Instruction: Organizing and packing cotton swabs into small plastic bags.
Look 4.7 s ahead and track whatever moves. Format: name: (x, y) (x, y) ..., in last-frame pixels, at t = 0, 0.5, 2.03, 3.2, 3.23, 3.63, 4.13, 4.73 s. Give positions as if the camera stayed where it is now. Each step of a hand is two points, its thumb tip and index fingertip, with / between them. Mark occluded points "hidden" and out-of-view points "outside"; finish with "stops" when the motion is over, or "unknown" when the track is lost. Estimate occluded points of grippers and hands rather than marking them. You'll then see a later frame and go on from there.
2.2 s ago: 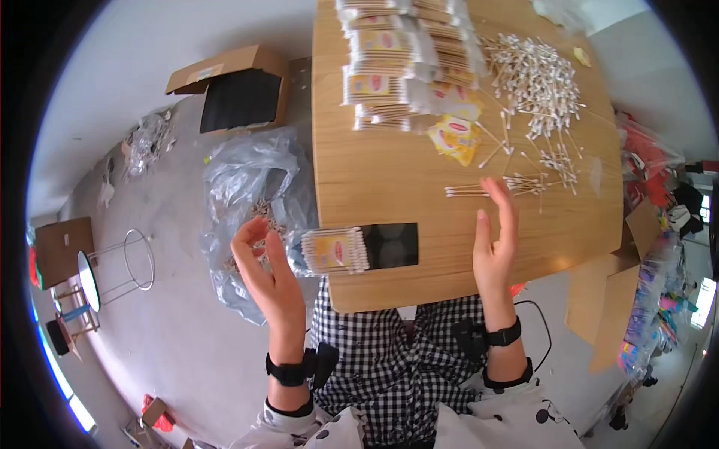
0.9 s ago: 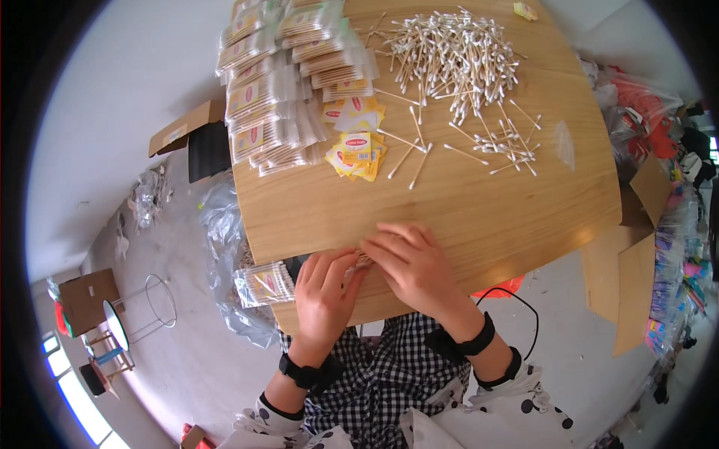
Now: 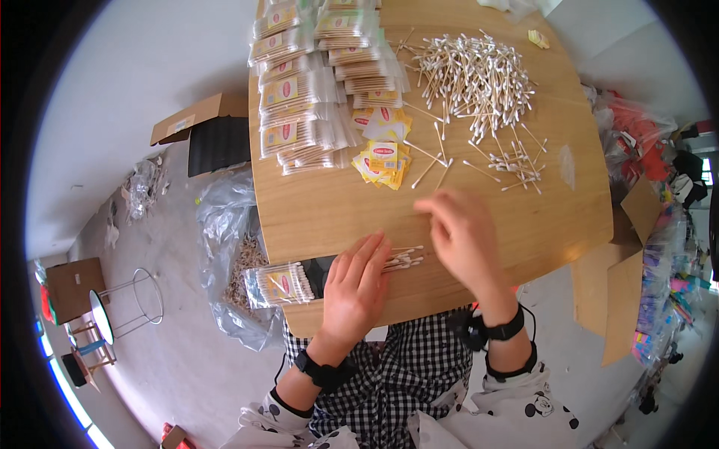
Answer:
right hand: (434, 226)/(423, 209) (445, 166)/(443, 156) (466, 236)/(463, 228) (454, 248)/(450, 240) (454, 248)/(450, 240) (456, 248)/(452, 240) (455, 249)/(452, 241) (410, 295)/(422, 258)

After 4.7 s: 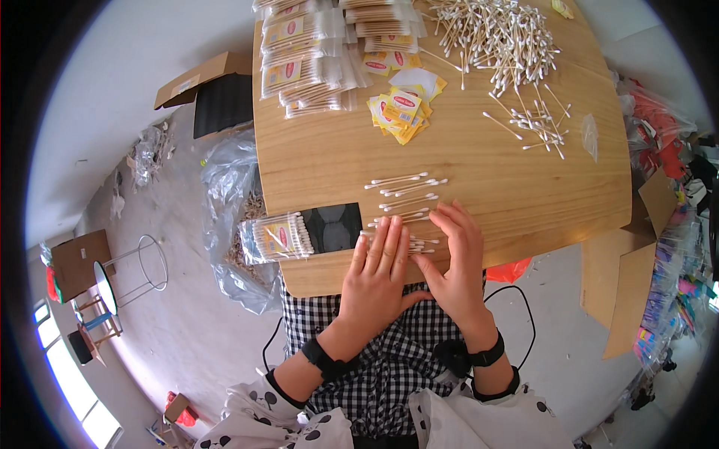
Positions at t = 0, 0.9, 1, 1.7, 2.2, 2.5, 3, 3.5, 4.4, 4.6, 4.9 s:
left hand: (428, 296)/(400, 228) (371, 239)/(337, 178) (365, 241)/(332, 179) (354, 207)/(336, 150) (386, 243)/(348, 172) (448, 269)/(403, 196) (432, 246)/(374, 170) unknown
right hand: (417, 256)/(433, 215) (436, 216)/(463, 175) (444, 217)/(462, 176) (462, 182)/(448, 144) (471, 218)/(446, 171) (501, 225)/(477, 178) (490, 218)/(470, 173) (482, 200)/(455, 152) (427, 232)/(427, 227) (414, 238)/(410, 233) (408, 241)/(406, 234)

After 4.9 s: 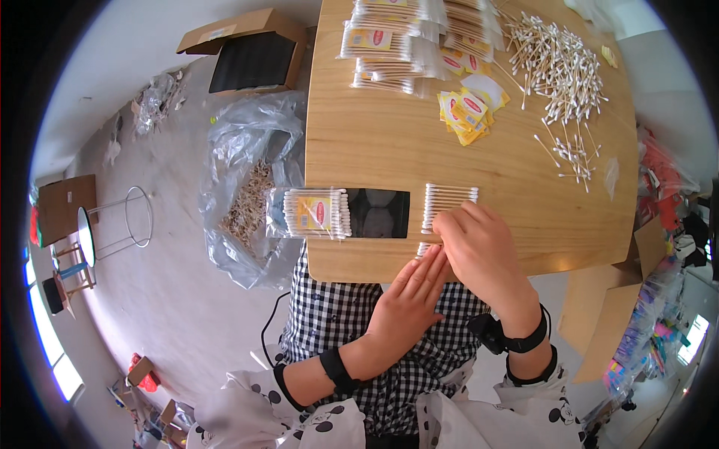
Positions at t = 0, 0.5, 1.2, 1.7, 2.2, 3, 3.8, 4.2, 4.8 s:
single cotton swab: (433, 233) (454, 276) (474, 274) hidden hidden hidden hidden hidden hidden
left hand: (437, 317)/(441, 262) (433, 316)/(443, 261) (394, 272)/(397, 221) (417, 256)/(424, 201) (460, 267)/(441, 189) unknown
right hand: (445, 240)/(447, 234) (458, 273)/(451, 255) (479, 289)/(478, 274) (522, 288)/(523, 272) (473, 245)/(467, 245) (478, 242)/(470, 237) (483, 237)/(472, 225) (486, 224)/(476, 217) (486, 224)/(475, 211)

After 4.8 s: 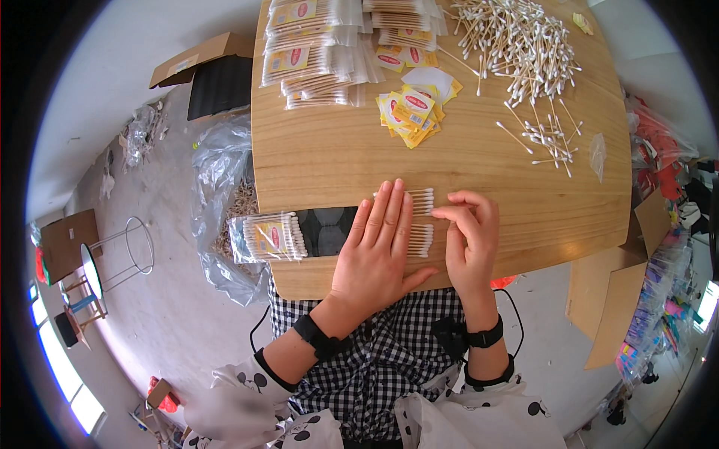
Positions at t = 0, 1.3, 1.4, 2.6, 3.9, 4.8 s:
bunch of cotton swabs: hidden (393, 244) (389, 243) (384, 249) (326, 227) (306, 232)
right hand: (454, 225)/(438, 213) (419, 207)/(435, 167) (415, 206)/(429, 166) (402, 208)/(394, 167) (344, 186)/(333, 145) (322, 193)/(306, 153)

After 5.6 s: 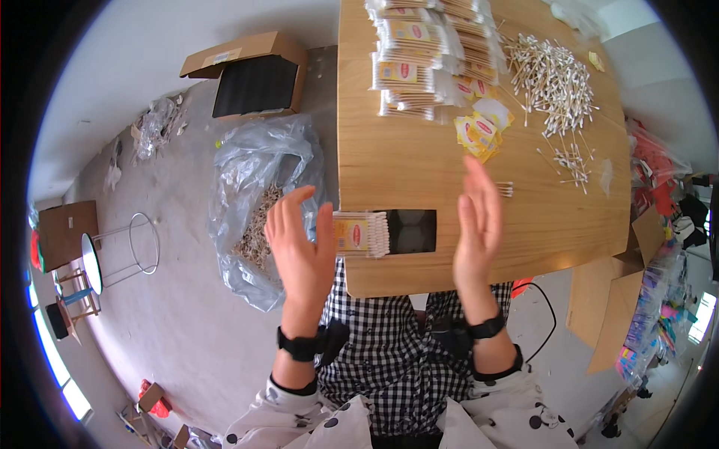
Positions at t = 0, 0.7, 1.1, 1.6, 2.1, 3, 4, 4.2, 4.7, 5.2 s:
small bunch of cotton swabs: (503, 190) (482, 222) (476, 240) (484, 232) (493, 234) hidden hidden hidden hidden hidden
loose bunch of cotton swabs: (572, 163) (573, 158) (553, 175) (508, 193) (533, 175) (482, 232) (480, 217) (489, 214) (480, 220) hidden
left hand: (319, 205)/(306, 195) (466, 228)/(473, 220) (453, 249)/(460, 243) (469, 236)/(475, 229) (476, 240)/(482, 234) (451, 250)/(463, 212) (484, 257)/(466, 199) (487, 257)/(469, 200) (478, 263)/(463, 203) unknown
right hand: (463, 198)/(469, 161) (556, 196)/(567, 175) (554, 200)/(560, 196) (512, 216)/(518, 209) (562, 180)/(567, 179) (499, 230)/(499, 216) (507, 179)/(510, 174) (486, 205)/(488, 195) (535, 190)/(539, 181) (519, 214)/(529, 199)

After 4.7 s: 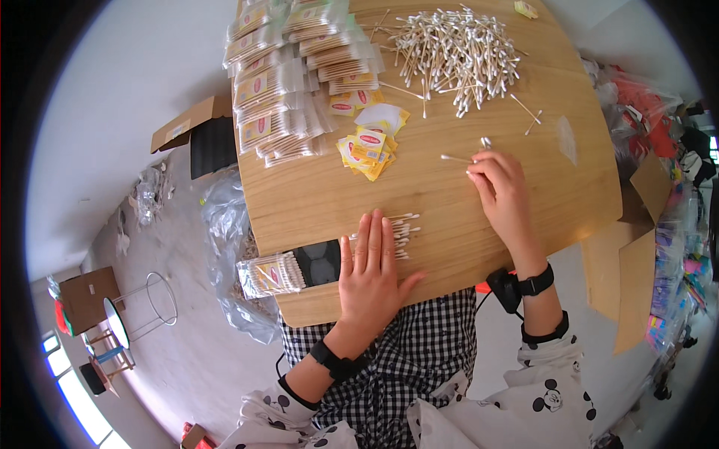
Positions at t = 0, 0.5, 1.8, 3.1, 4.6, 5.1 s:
loose bunch of cotton swabs: (395, 236) hidden (402, 236) (381, 245) (397, 242) (397, 243)
right hand: (473, 181)/(473, 170) (451, 216)/(454, 196) (423, 217)/(417, 209) (442, 245)/(427, 196) (431, 246)/(423, 247) (423, 246)/(425, 244)

